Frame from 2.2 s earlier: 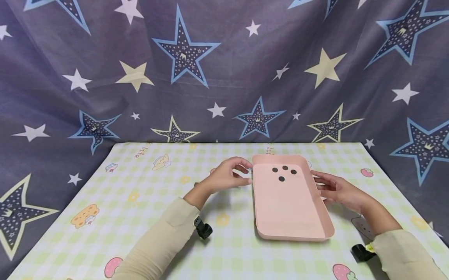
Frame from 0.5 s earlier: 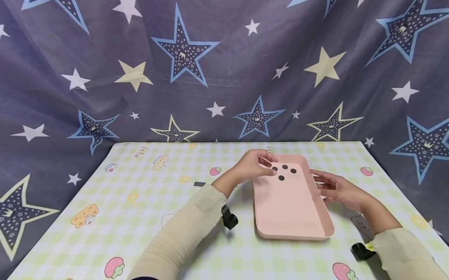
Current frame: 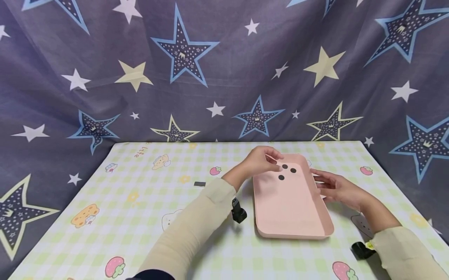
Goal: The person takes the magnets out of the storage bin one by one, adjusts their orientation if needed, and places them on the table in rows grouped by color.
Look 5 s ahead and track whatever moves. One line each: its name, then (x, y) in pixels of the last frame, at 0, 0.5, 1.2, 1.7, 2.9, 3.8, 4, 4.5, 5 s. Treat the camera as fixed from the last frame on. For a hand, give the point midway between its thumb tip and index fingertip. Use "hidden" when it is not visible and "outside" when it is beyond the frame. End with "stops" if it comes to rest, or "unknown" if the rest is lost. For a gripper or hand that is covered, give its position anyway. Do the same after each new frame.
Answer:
black round magnet: (281, 177) (281, 177) (281, 177) (282, 176) (289, 173) (294, 169) (293, 168) (288, 168) (280, 170)
left hand: (276, 164) (279, 162) (281, 168) (277, 176) (282, 173) (288, 168) (287, 167) (283, 168) (275, 170)

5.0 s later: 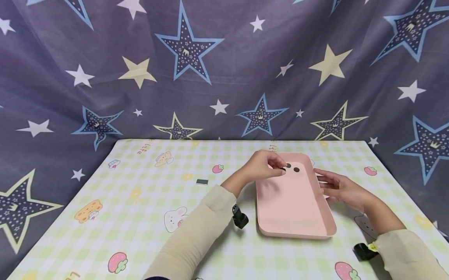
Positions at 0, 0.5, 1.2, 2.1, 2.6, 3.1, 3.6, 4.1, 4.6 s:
black round magnet: (283, 169) (271, 172) (257, 177) (242, 190) (238, 198) stops
left hand: (278, 169) (267, 171) (252, 178) (238, 190) (234, 199) (232, 200) (235, 198) (239, 190) (246, 184)

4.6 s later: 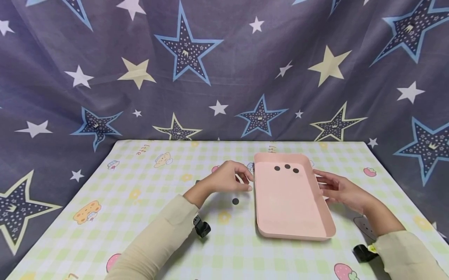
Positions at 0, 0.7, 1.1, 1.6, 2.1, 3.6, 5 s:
black round magnet: (277, 168) (277, 168) (277, 168) (277, 168) hidden hidden (282, 176)
left hand: (245, 184) (258, 181) (267, 177) (273, 167) (276, 163) (279, 164) (278, 177)

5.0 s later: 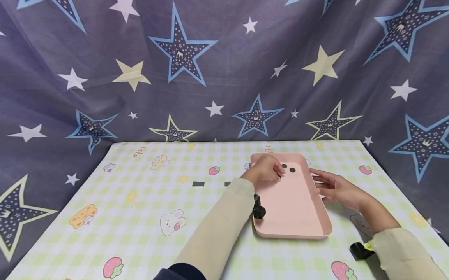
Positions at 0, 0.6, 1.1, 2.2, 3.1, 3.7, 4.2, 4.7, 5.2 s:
black round magnet: (279, 176) (284, 175) (285, 170) (276, 167) (266, 170) (256, 171) (245, 173) (234, 178) (227, 183)
left hand: (275, 177) (279, 175) (280, 170) (273, 168) (263, 170) (253, 172) (242, 174) (232, 178) (224, 183)

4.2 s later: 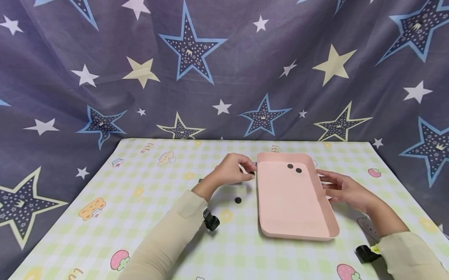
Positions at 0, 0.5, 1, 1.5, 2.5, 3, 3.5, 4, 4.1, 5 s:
black round magnet: (252, 173) (241, 177) (233, 182) (227, 190) (221, 200) stops
left hand: (249, 173) (239, 177) (230, 182) (223, 191) (218, 199) (222, 192) (228, 186) (236, 182) (239, 181) (256, 172)

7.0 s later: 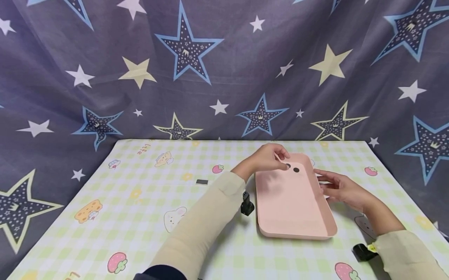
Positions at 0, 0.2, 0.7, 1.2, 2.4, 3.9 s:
left hand: (282, 163) (283, 162) (286, 161) (285, 168) (283, 174) (285, 170)

